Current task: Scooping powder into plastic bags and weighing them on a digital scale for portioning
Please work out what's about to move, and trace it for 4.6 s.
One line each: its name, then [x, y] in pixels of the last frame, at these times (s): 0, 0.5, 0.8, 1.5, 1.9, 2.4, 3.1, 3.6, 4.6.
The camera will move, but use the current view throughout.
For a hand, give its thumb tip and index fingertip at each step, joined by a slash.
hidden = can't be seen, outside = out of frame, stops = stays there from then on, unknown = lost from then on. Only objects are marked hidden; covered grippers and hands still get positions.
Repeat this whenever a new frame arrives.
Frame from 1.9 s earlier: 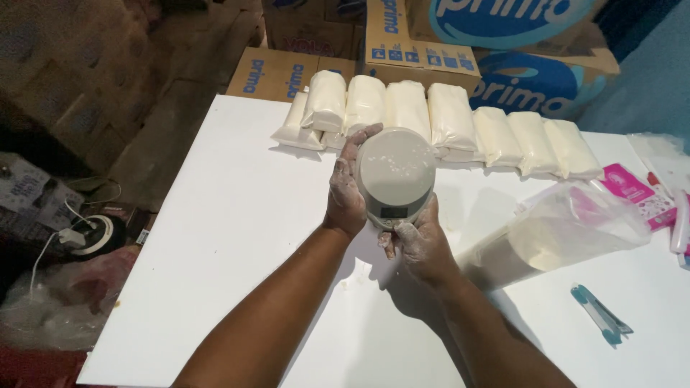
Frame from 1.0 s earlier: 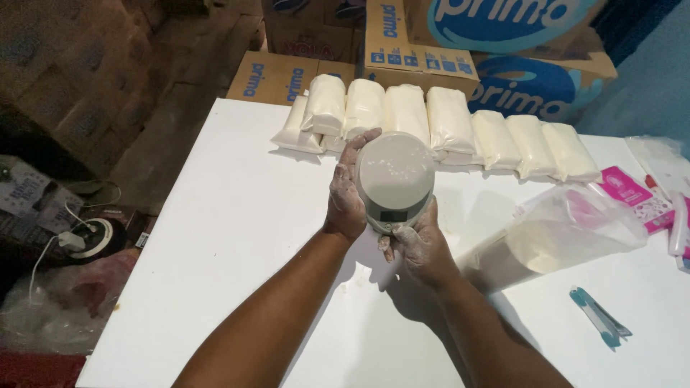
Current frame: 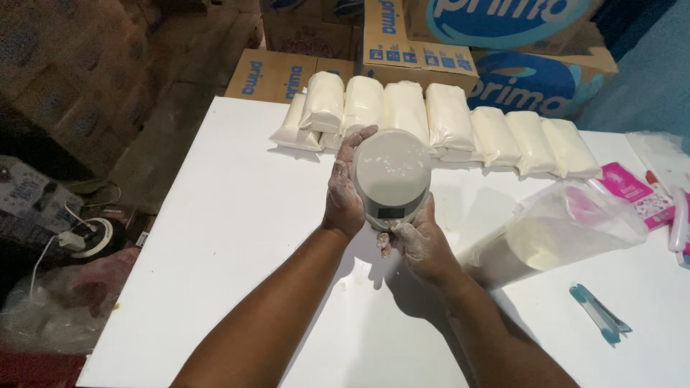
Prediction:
left hand: [340, 162]/[369, 131] [331, 162]/[366, 138] [336, 160]/[363, 139] [406, 185]/[376, 142] [423, 195]/[381, 142] [427, 198]/[373, 146] [423, 203]/[381, 142] [382, 197]/[377, 145] [368, 195]/[368, 143]
right hand: [392, 226]/[401, 200] [401, 232]/[408, 202] [399, 231]/[405, 203] [396, 225]/[412, 194] [400, 228]/[429, 193] [398, 231]/[419, 199] [397, 230]/[418, 204] stops

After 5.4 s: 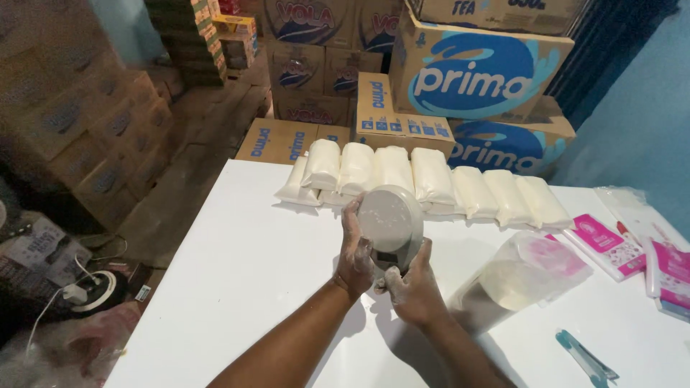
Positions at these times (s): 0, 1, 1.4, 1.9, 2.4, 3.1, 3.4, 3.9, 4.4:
grey digital kitchen scale: [390, 227] [363, 220] [361, 225] [385, 231] [396, 242] [396, 242] [377, 249] [393, 243] [375, 225]
left hand: [366, 237]/[362, 197] [321, 207]/[386, 198] [321, 206]/[383, 191] [369, 232]/[393, 195] [376, 222]/[389, 202] [377, 225]/[389, 223] [314, 206]/[335, 199] [389, 238]/[384, 219] [361, 203]/[359, 206]
right hand: [392, 267]/[405, 251] [369, 278]/[378, 259] [363, 277]/[364, 264] [396, 258]/[396, 232] [427, 248]/[421, 234] [393, 261]/[401, 238] [372, 264]/[383, 248] [400, 246]/[415, 235] [382, 267]/[386, 238]

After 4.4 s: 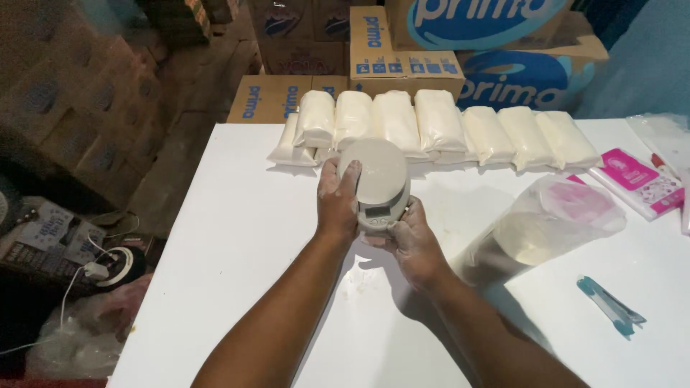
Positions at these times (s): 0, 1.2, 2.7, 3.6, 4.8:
grey digital kitchen scale: [375, 184] [380, 187] [382, 198] [383, 197] [369, 192]
left hand: [358, 161]/[356, 164] [326, 174]/[357, 146] [336, 171]/[375, 160] [338, 170]/[375, 159] [359, 172]/[380, 159]
right hand: [386, 228]/[390, 197] [383, 229]/[389, 196] [383, 228]/[386, 208] [379, 231]/[382, 213] [393, 223]/[386, 199]

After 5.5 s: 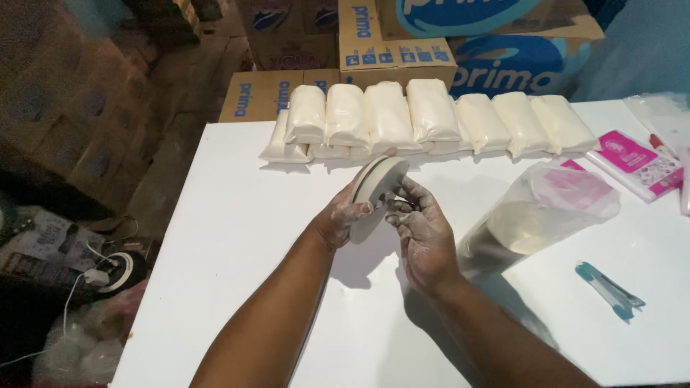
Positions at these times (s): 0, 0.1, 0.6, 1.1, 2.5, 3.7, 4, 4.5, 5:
grey digital kitchen scale: [376, 197] [379, 198] [367, 196] [363, 194] [378, 201] [386, 204] [363, 190] [343, 180] [348, 187]
grey plastic battery cover: [392, 183] [395, 186] [400, 192] [393, 230] hidden hidden hidden hidden hidden
small blue battery: hidden hidden [375, 173] [369, 170] [390, 182] [402, 194] [441, 197] hidden hidden
left hand: [377, 215]/[393, 155] [382, 216]/[395, 157] [350, 185]/[376, 173] [344, 178]/[378, 154] [376, 192]/[392, 168] [383, 216]/[402, 163] [347, 180]/[371, 160] [311, 169]/[341, 146] [318, 168]/[353, 151]
right hand: [401, 219]/[402, 180] [402, 213]/[402, 184] [413, 202]/[419, 202] [407, 215]/[390, 199] [397, 208]/[399, 188] [408, 193]/[413, 197] [399, 207]/[395, 207] [427, 223]/[437, 199] [416, 220]/[412, 219]

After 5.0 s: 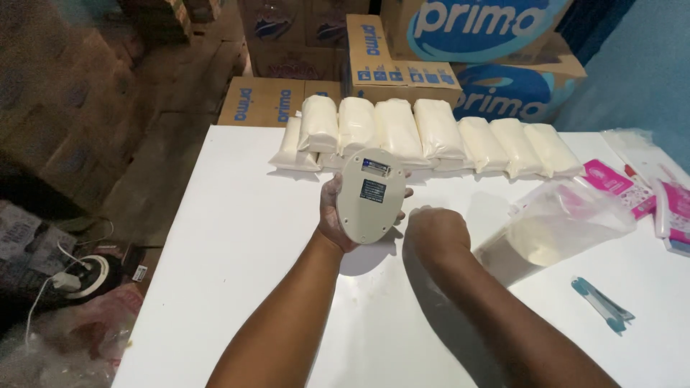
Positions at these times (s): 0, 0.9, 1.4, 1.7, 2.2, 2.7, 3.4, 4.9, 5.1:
grey digital kitchen scale: [371, 196] [379, 201] [377, 200] [379, 198] [379, 200] [382, 204] [398, 216] [410, 202] [419, 208]
small blue battery: hidden hidden [422, 256] [418, 203] [416, 207] [413, 196] [409, 197] hidden hidden
left hand: [342, 175]/[377, 161] [354, 187]/[397, 178] [349, 188]/[395, 178] [363, 191]/[385, 177] [359, 182]/[385, 173] [363, 185]/[389, 180] [391, 200]/[401, 209] [420, 234]/[411, 163] [429, 248]/[421, 168]
right hand: [429, 231]/[425, 231] [390, 310]/[404, 308] [425, 264]/[417, 250] [420, 208]/[416, 191] [425, 198]/[416, 193] [417, 199]/[411, 195] [421, 203]/[422, 196] [428, 202]/[433, 187] [436, 201]/[439, 188]

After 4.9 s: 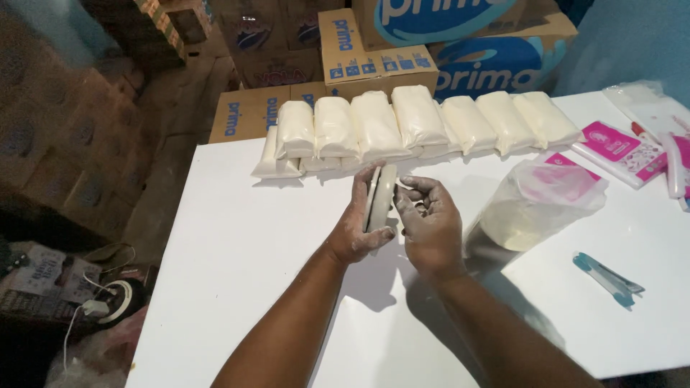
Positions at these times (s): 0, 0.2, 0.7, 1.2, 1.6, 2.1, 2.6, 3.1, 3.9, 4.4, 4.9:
grey digital kitchen scale: [381, 199] [390, 204] [380, 207] [382, 208] [382, 211] [385, 211] [367, 206] [381, 212] [389, 210] [388, 208] [380, 205]
left hand: [392, 231]/[380, 158] [404, 245]/[389, 162] [388, 226]/[387, 161] [389, 234]/[388, 164] [391, 240]/[390, 168] [397, 217]/[407, 175] [346, 196]/[380, 188] [368, 205]/[389, 194] [396, 235]/[397, 166] [396, 236]/[390, 163] [381, 226]/[384, 157]
right hand: [401, 196]/[405, 180] [409, 194]/[413, 180] [403, 194]/[406, 184] [403, 196]/[397, 194] [401, 198]/[400, 196] [406, 192]/[408, 194] [407, 199]/[410, 201] [417, 194]/[422, 201] [417, 194]/[419, 196] [407, 199]/[404, 196] [393, 201]/[398, 191]

